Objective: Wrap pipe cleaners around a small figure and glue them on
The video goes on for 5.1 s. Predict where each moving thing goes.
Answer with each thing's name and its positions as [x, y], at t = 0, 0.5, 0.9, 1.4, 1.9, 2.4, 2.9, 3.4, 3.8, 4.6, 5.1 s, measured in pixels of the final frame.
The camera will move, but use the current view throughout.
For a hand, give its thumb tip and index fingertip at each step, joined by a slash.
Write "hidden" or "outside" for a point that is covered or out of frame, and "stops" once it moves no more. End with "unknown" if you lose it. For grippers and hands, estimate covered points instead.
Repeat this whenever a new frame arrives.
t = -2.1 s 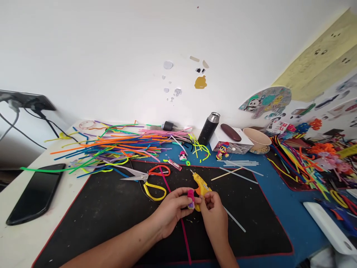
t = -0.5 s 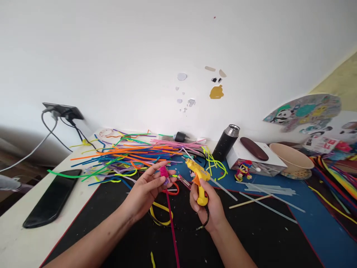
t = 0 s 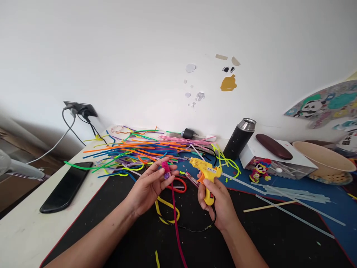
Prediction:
yellow hot glue gun: [209, 172] [207, 178] [206, 180] [203, 181] [199, 185] [198, 185] stops
left hand: [166, 170]/[168, 159] [172, 178]/[171, 158] [171, 175]/[168, 158] [172, 177]/[169, 157] stops
right hand: [204, 178]/[201, 182] [203, 180]/[196, 182] [204, 183]/[195, 188] [202, 180]/[193, 191] [195, 188]/[192, 209] [192, 191]/[195, 214] [192, 189]/[196, 215] [192, 189]/[196, 215] [192, 189]/[197, 216] [192, 188]/[197, 214] [192, 187]/[197, 211]

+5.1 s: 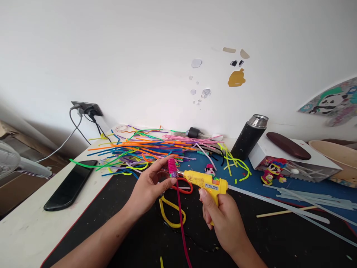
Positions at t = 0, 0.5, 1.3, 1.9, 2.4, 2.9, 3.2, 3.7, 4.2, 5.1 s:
small figure wrapped in pink pipe cleaner: [172, 167] [173, 168] [166, 159] [174, 169] [174, 172] [176, 172] [177, 174] [174, 169] [171, 168] [172, 166]
yellow hot glue gun: [208, 183] [208, 183] [212, 180] [242, 207] [246, 221] [246, 228] [254, 216] stops
long magenta pipe cleaner: [182, 224] [182, 224] [182, 224] [182, 224] [182, 224] [182, 224] [182, 224] [182, 224] [182, 235] [197, 193]
left hand: [177, 178]/[174, 156] [177, 178]/[174, 157] [170, 165]/[168, 152] [178, 180]/[177, 159] [179, 181]/[179, 162] [180, 183]/[181, 162] [181, 184]/[181, 164] [178, 179]/[179, 161] [175, 178]/[177, 158] [174, 176]/[176, 156]
right hand: [200, 187]/[205, 213] [201, 188]/[205, 214] [205, 182]/[202, 196] [246, 207]/[227, 206] [248, 217]/[231, 230] [251, 242]/outside [221, 248]/outside [213, 219]/[214, 237] [172, 197]/[178, 197] [186, 163]/[188, 165]

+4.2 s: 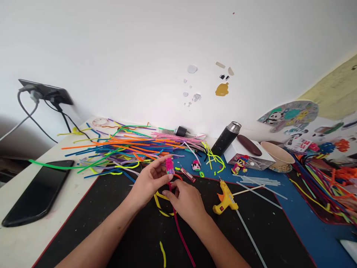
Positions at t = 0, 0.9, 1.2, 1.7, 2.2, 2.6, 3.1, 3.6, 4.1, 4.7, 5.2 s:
small figure wrapped in pink pipe cleaner: [170, 166] [169, 165] [176, 172] [181, 179] [181, 180] [177, 172] [169, 164] [171, 165] [169, 164] [172, 169] [170, 167]
long magenta pipe cleaner: [177, 221] [192, 185] [194, 190] [195, 192] [195, 193] [197, 189] [185, 181] [187, 178] [187, 170] [209, 213] [184, 172]
left hand: [175, 175]/[173, 156] [174, 173]/[172, 155] [180, 181]/[178, 163] [184, 188]/[183, 168] [182, 189]/[183, 168] [180, 183]/[177, 165] [170, 172]/[171, 158] [174, 174]/[173, 160] [174, 172]/[169, 157] [174, 177]/[173, 160] [172, 175]/[172, 160]
right hand: [166, 192]/[170, 191] [183, 161]/[182, 163] [186, 164]/[179, 167] [183, 171]/[181, 177] [183, 171]/[180, 175] [191, 164]/[184, 170] [179, 174]/[176, 184] [177, 174]/[174, 170] [186, 168]/[181, 169] [184, 172]/[182, 185] [184, 173]/[180, 175]

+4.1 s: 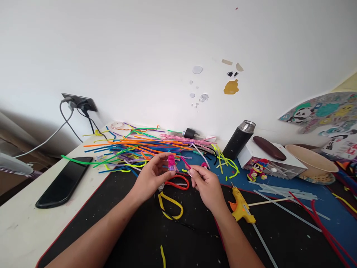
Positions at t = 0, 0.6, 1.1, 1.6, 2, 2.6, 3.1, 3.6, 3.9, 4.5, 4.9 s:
small figure wrapped in pink pipe cleaner: [172, 163] [175, 168] [174, 167] [173, 165] [174, 166] [176, 169] [176, 169] [176, 169] [175, 169] [177, 171] [178, 172]
long magenta pipe cleaner: [191, 170] [213, 219] [187, 171] [183, 170] [219, 190] stops
left hand: [176, 171]/[173, 156] [177, 176]/[178, 159] [176, 175]/[176, 159] [174, 172]/[175, 156] [174, 174]/[175, 158] [175, 176]/[178, 160] [173, 177]/[179, 162] [173, 177]/[179, 161] [172, 176]/[178, 160] [173, 178]/[179, 163] [175, 179]/[181, 164]
right hand: [190, 168]/[186, 169] [186, 172]/[186, 186] [186, 172]/[183, 175] [184, 169]/[180, 175] [185, 176]/[179, 177] [181, 176]/[186, 189] [180, 178]/[180, 190] [179, 178]/[180, 192] [181, 179]/[178, 184] [180, 177]/[186, 189] [181, 177]/[186, 190]

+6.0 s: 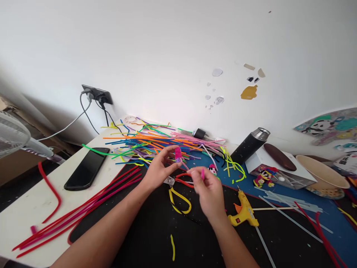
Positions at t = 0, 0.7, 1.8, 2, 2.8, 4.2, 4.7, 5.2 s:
small figure wrapped in pink pipe cleaner: [178, 155] [200, 175] [198, 176] [198, 177] [196, 178] [215, 172] [235, 167] [232, 168]
long magenta pipe cleaner: [203, 174] [208, 198] [207, 203] [208, 204] [206, 206] [221, 207] [231, 205] [230, 204]
bunch of red and magenta pipe cleaners: [84, 210] [84, 210] [84, 210] [84, 210] [84, 210] [136, 193] [193, 187] [192, 195]
left hand: [182, 163]/[180, 148] [194, 190]/[194, 157] [43, 183]/[49, 173] [44, 184]/[52, 173] unknown
right hand: [193, 170]/[188, 175] [203, 169]/[200, 173] [204, 172]/[203, 179] [204, 172]/[202, 178] [200, 174]/[200, 180] [223, 167]/[213, 170] [243, 163]/[231, 165] [240, 163]/[232, 170]

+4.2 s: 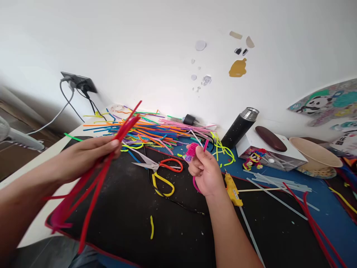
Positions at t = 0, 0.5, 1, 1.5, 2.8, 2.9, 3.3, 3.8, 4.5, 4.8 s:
small figure wrapped in pink pipe cleaner: [191, 152] [213, 146] [210, 147] [204, 147] [210, 147] [210, 147] [208, 148] [205, 149] [190, 152] [190, 151]
long magenta pipe cleaner: [195, 185] [206, 184] [205, 183] [204, 183] [205, 185] [206, 185] [204, 186] [201, 186] [191, 186] [191, 185]
bunch of red and magenta pipe cleaners: [96, 173] [173, 169] [172, 177] [172, 177] [179, 177] [178, 175] [170, 171] [166, 173] stops
pair of pipe cleaners, one red and one magenta: hidden hidden hidden hidden hidden hidden hidden [151, 147] [166, 143] [169, 148]
left hand: [125, 144]/[116, 156] [188, 159]/[185, 155] [183, 152]/[183, 148] [180, 148]/[181, 147] [176, 181]/[173, 180] [176, 179]/[170, 178] [179, 168]/[165, 167] [161, 144]/[152, 157] [173, 146]/[171, 152] [174, 146]/[175, 152]
right hand: [198, 145]/[191, 150] [221, 140]/[210, 144] [218, 140]/[211, 149] [212, 142]/[202, 146] [218, 141]/[207, 145] [218, 141]/[208, 147] [217, 141]/[205, 145] [212, 142]/[202, 145] [195, 146]/[192, 155] [195, 145]/[189, 151]

